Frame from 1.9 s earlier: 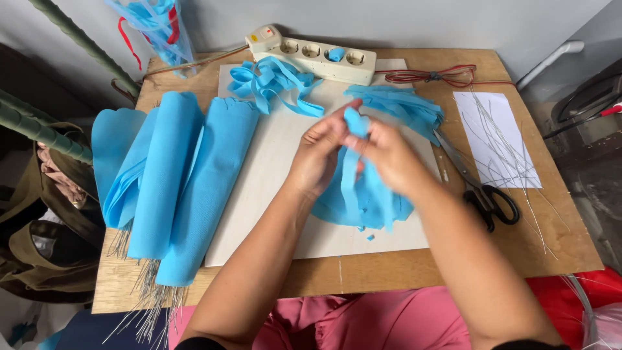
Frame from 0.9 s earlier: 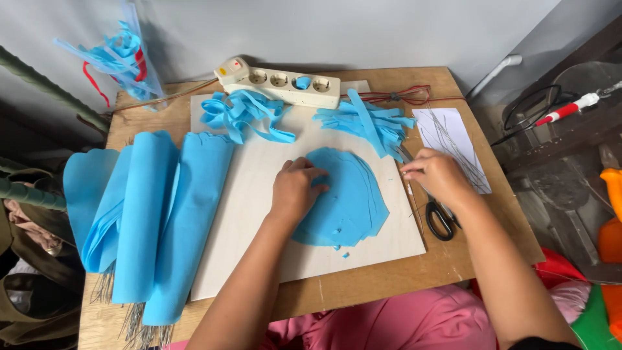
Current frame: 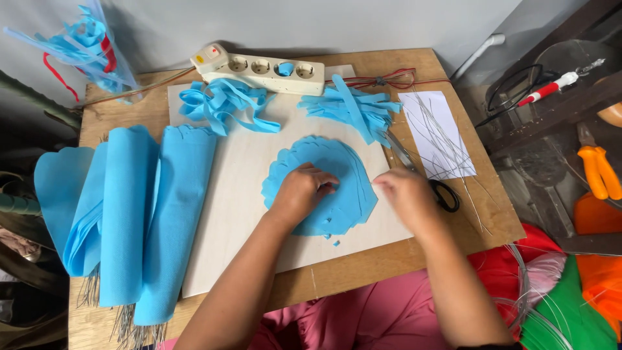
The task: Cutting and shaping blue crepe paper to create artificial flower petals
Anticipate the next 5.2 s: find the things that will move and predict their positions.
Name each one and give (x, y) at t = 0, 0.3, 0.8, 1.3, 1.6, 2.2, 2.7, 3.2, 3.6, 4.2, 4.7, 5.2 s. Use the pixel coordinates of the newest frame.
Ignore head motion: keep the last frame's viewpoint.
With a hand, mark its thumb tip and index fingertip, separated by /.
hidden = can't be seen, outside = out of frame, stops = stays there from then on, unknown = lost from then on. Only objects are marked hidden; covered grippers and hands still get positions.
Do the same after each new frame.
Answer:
left hand: (333, 191)/(335, 185) (330, 190)/(334, 184) (331, 190)/(334, 186) (334, 189)/(333, 187) (335, 191)/(338, 188) (298, 181)/(303, 154) (290, 177)/(300, 153) (288, 178)/(301, 157) stops
right hand: (382, 186)/(376, 184) (414, 158)/(411, 157) (415, 142)/(414, 139) (384, 169)/(380, 163) (374, 186)/(376, 183) (341, 180)/(337, 180) (328, 163)/(318, 158) (342, 246)/(340, 242) (329, 221)/(326, 219) (332, 219)/(324, 217) (335, 241)/(338, 246) (338, 248)/(342, 253)

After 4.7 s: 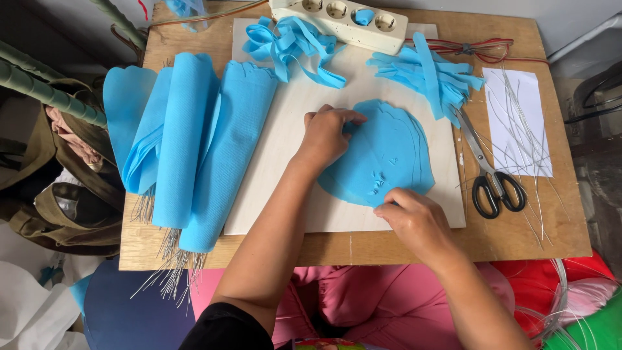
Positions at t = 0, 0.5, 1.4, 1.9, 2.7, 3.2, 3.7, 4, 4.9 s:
right hand: (382, 211)/(384, 217) (384, 219)/(388, 225) (396, 187)/(389, 190) (386, 249)/(375, 237) (376, 253)/(348, 234) (374, 252)/(357, 232) (373, 249)/(345, 234) (388, 243)/(376, 237) (375, 192)/(370, 188)

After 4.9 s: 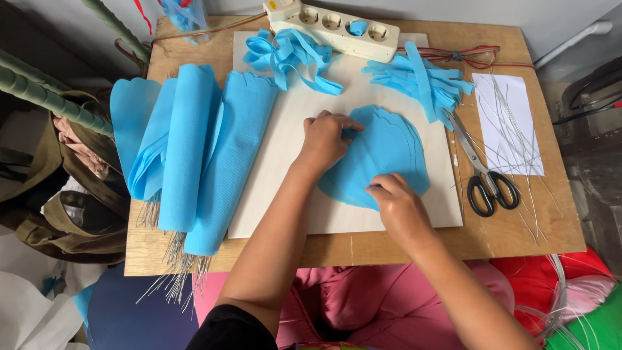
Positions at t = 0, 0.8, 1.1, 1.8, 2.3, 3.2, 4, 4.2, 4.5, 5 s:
left hand: (348, 142)/(360, 130) (364, 146)/(360, 147) (351, 129)/(349, 130) (338, 138)/(353, 126) (349, 144)/(364, 133) (349, 144)/(363, 134) (349, 144)/(363, 134) (356, 146)/(370, 136) (364, 154)/(372, 144) (365, 155)/(371, 144)
right hand: (374, 194)/(370, 191) outside outside (380, 138)/(372, 137) (379, 181)/(372, 180) (385, 202)/(382, 186) (392, 182)/(383, 182) (408, 171)/(398, 166) (408, 170)/(399, 165) (385, 203)/(383, 188)

